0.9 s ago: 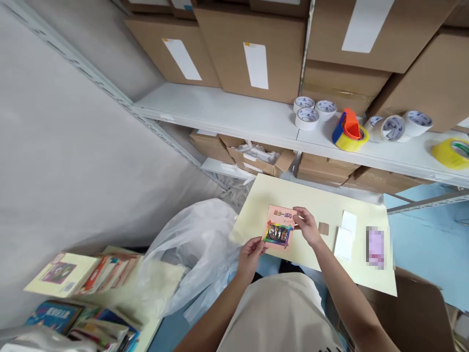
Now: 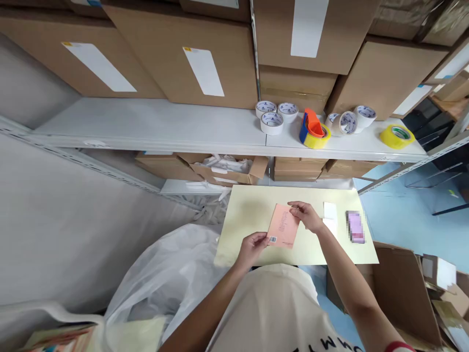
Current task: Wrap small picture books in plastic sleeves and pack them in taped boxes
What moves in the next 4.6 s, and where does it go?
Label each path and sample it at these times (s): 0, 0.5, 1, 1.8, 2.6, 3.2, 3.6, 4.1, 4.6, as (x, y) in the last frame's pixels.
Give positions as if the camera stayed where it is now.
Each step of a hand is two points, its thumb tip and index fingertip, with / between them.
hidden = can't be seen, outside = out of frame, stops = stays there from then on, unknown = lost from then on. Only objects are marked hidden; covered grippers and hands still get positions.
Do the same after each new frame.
small pink picture book: (284, 226) (284, 230) (287, 234) (295, 229) (289, 228) (250, 230) (247, 229) (244, 208) (245, 207)
left hand: (270, 238)/(271, 236) (273, 248)/(273, 239) (275, 250)/(270, 243) (284, 235)/(282, 234) (282, 239)/(276, 229) (243, 239)/(242, 235) (239, 240)/(239, 235) (237, 221)/(236, 214) (237, 221)/(237, 213)
right hand: (290, 210)/(288, 205) (297, 210)/(294, 204) (298, 216)/(295, 209) (305, 218)/(300, 208) (301, 233)/(298, 224) (257, 232)/(260, 230) (253, 236)/(257, 230) (249, 222)/(251, 209) (249, 223)/(252, 209)

